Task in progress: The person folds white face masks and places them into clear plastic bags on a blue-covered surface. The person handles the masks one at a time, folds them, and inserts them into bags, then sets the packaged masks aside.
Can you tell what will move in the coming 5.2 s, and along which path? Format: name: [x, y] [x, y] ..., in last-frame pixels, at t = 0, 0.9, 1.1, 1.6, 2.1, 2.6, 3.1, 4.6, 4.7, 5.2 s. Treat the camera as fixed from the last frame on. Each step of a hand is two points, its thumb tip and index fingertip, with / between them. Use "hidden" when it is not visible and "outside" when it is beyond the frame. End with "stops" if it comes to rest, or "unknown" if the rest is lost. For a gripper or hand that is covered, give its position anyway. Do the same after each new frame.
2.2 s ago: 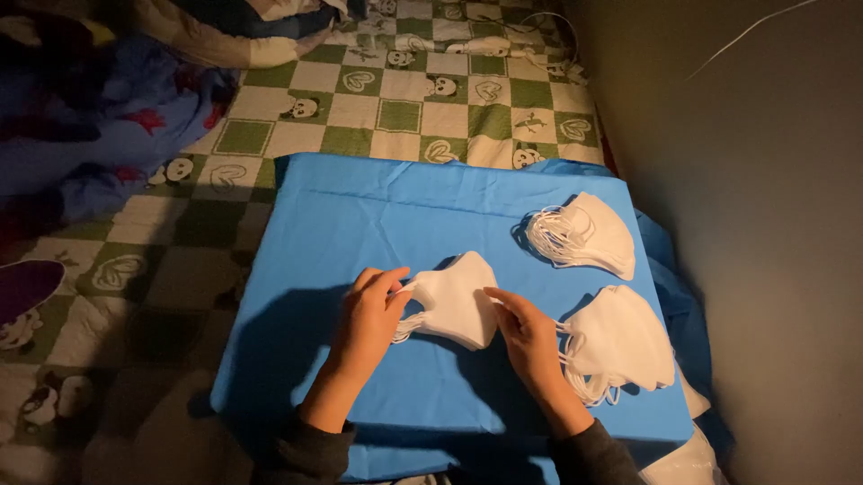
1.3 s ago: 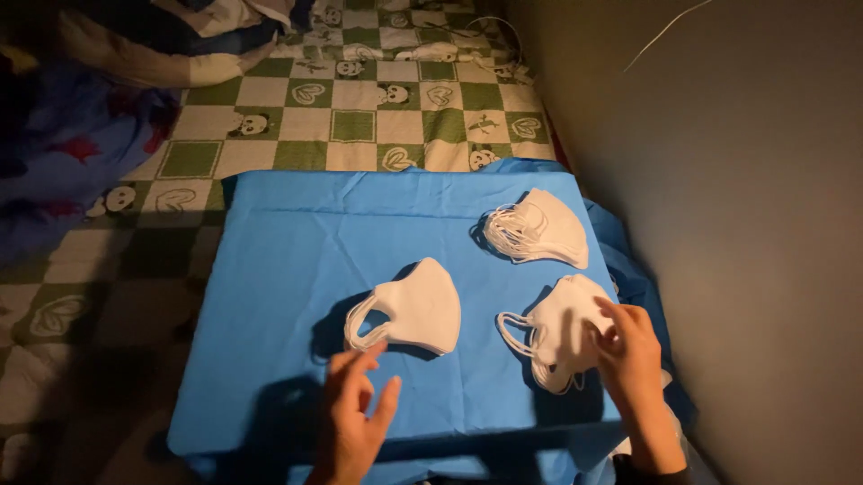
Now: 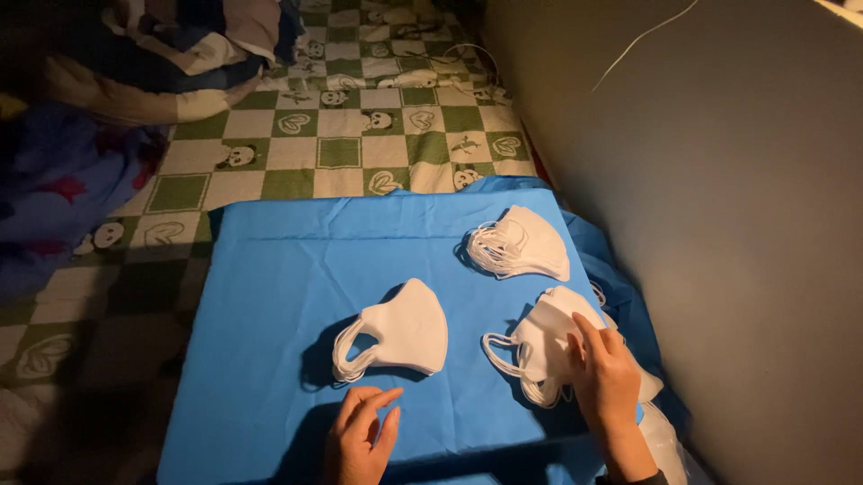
white face mask: [556, 331] [445, 389] [433, 356] [403, 328] [403, 329] [406, 328] [406, 328] hidden hidden hidden
white face mask: hidden [565, 336] [565, 336] [565, 336] [565, 336] [565, 336] [556, 333] [405, 321] [403, 325] hidden
left hand: [394, 410]/[401, 391] [405, 411]/[411, 371] [385, 377]/[393, 343] [350, 328]/[353, 304] [348, 341]/[348, 318] [382, 389]/[387, 366] [437, 420]/[448, 407] [352, 323]/[353, 302] [355, 330]/[353, 308] [406, 308]/[373, 282]
right hand: [571, 339]/[577, 317] [500, 399]/[492, 392] [488, 365]/[480, 357] [449, 333]/[439, 321] [450, 340]/[436, 323] [543, 348]/[543, 320] [564, 341]/[570, 311] [448, 327]/[443, 306] [447, 328]/[440, 309] [435, 334]/[450, 298]

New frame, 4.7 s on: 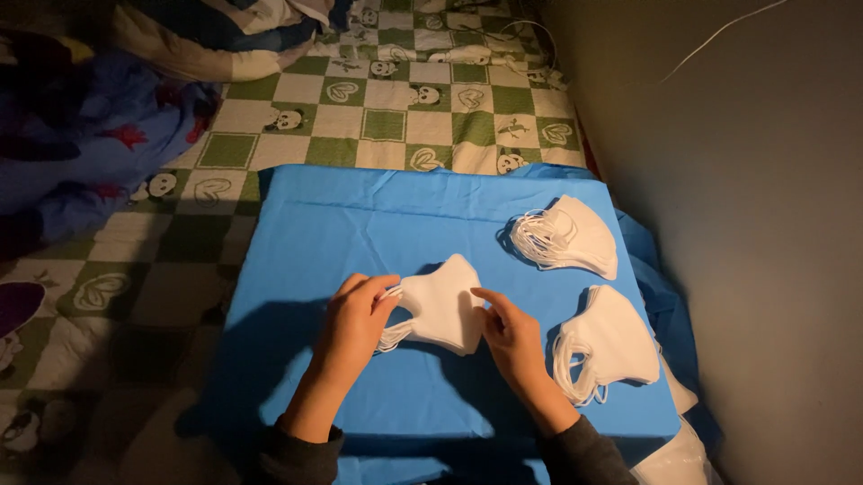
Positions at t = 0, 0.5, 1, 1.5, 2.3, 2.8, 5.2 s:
stack of white face masks: [431, 321] [445, 309] [458, 318] [501, 356] [500, 350] [492, 356] [481, 354]
left hand: [393, 303]/[394, 281] [444, 288]/[413, 258] [444, 314]/[423, 298] [477, 374]/[473, 332] [482, 371]/[481, 337] [491, 378]/[481, 344] [380, 363]/[389, 355]
right hand: [484, 313]/[478, 293] [471, 318]/[490, 284] [469, 326]/[493, 278] [504, 385]/[513, 332] [506, 382]/[529, 321] [499, 381]/[522, 329] unknown

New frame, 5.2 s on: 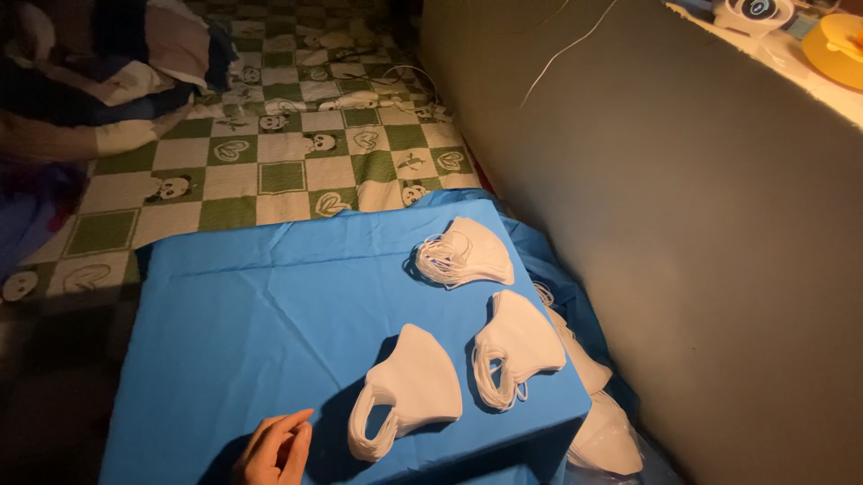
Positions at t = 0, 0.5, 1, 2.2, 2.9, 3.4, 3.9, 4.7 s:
stack of white face masks: [411, 385] [411, 385] [411, 385] [411, 385] [403, 388] [403, 396] [365, 407] [361, 407]
clear plastic bag: hidden [665, 361] [365, 339] [304, 320] [321, 318] [319, 317] [347, 322] [351, 322]
left hand: [303, 425]/[313, 413] [299, 426]/[307, 411] [354, 430]/[252, 350] [289, 359]/[285, 336] [315, 348]/[315, 332] [318, 350]/[321, 321] [332, 361]/[351, 342] [345, 359]/[360, 340]

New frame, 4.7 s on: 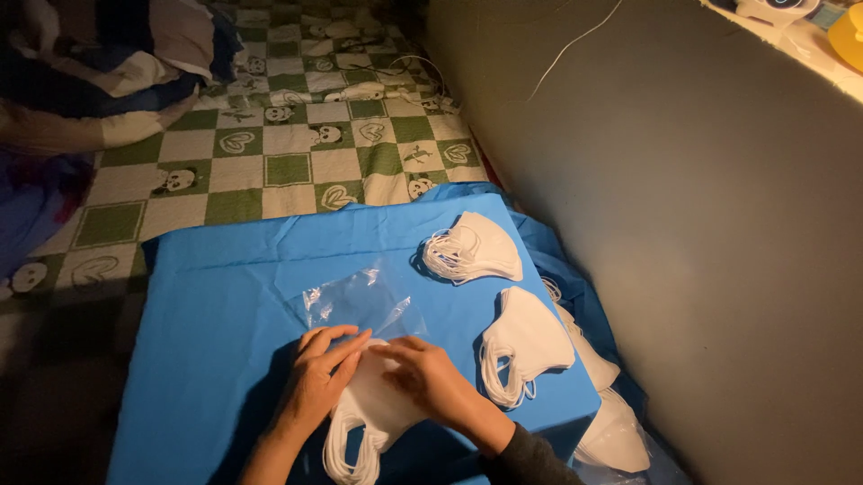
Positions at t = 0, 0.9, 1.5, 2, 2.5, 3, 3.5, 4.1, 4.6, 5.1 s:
stack of white face masks: [372, 401] [374, 395] [361, 393] [360, 384] [361, 378] [358, 363] [359, 351] [349, 330] [339, 324] [334, 321]
clear plastic bag: [361, 317] [363, 317] [351, 317] [351, 317] [351, 317] [348, 319] [339, 324] [334, 323] [328, 330] [321, 330]
left hand: [355, 354]/[370, 334] [361, 362]/[316, 332] [350, 354]/[318, 333] [336, 356]/[303, 337] [323, 384]/[319, 346] [323, 391]/[318, 354] [323, 397]/[305, 357] [328, 398]/[303, 353] [328, 414]/[309, 351] [322, 417]/[307, 352]
right hand: [390, 373]/[370, 348] [388, 367]/[384, 334] [394, 411]/[368, 355] [390, 377]/[366, 351] [395, 374]/[360, 350] [379, 365]/[349, 336] [389, 344]/[332, 339] [390, 332]/[320, 317] [375, 343]/[306, 319] [361, 353]/[324, 323]

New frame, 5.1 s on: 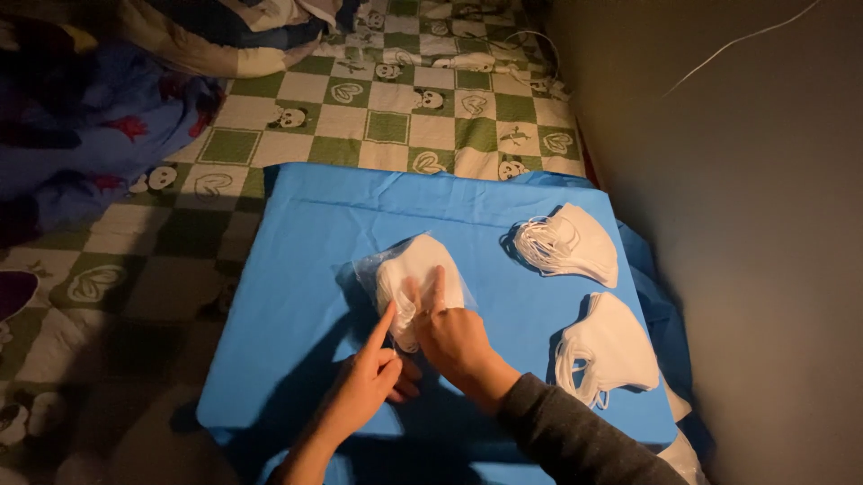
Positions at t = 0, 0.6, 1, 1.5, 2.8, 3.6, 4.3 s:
clear plastic bag: [413, 286] [413, 294] [415, 295] [415, 295] [414, 299] [417, 297] [421, 306]
left hand: [398, 365]/[394, 303] [406, 330]/[418, 294] [420, 347]/[425, 353] [426, 355]/[404, 306] [396, 346]/[386, 302] [395, 338]/[403, 291] [400, 342]/[418, 296]
right hand: [436, 317]/[409, 279] [443, 354]/[440, 314] [446, 359]/[434, 324] [437, 358]/[443, 319] [452, 352]/[443, 313] [423, 400]/[419, 369] [420, 426]/[399, 387]

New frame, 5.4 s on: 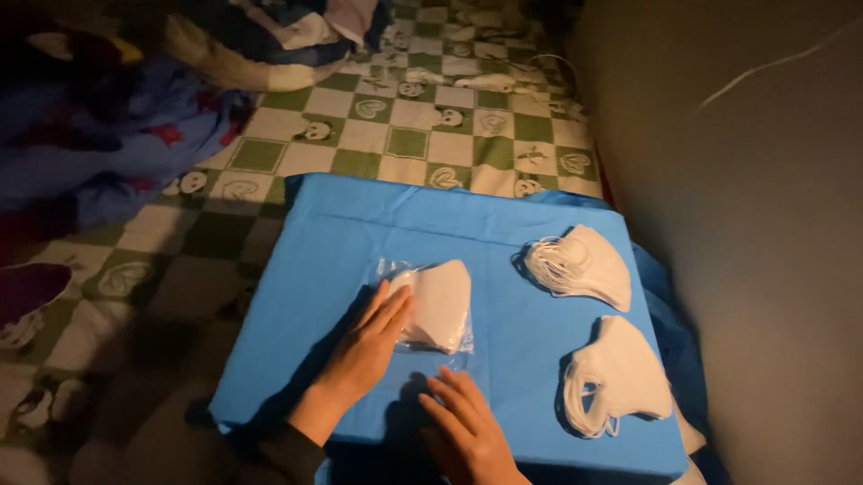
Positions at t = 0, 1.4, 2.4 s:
stack of white face masks: [431, 307] [476, 311] [472, 312]
clear plastic bag: [425, 313] [470, 322] [465, 316]
left hand: [387, 325]/[411, 301] [450, 366]/[455, 327] [433, 351]/[426, 358]
right hand: [422, 428]/[424, 396] [518, 390]/[504, 366] [527, 341]/[516, 340]

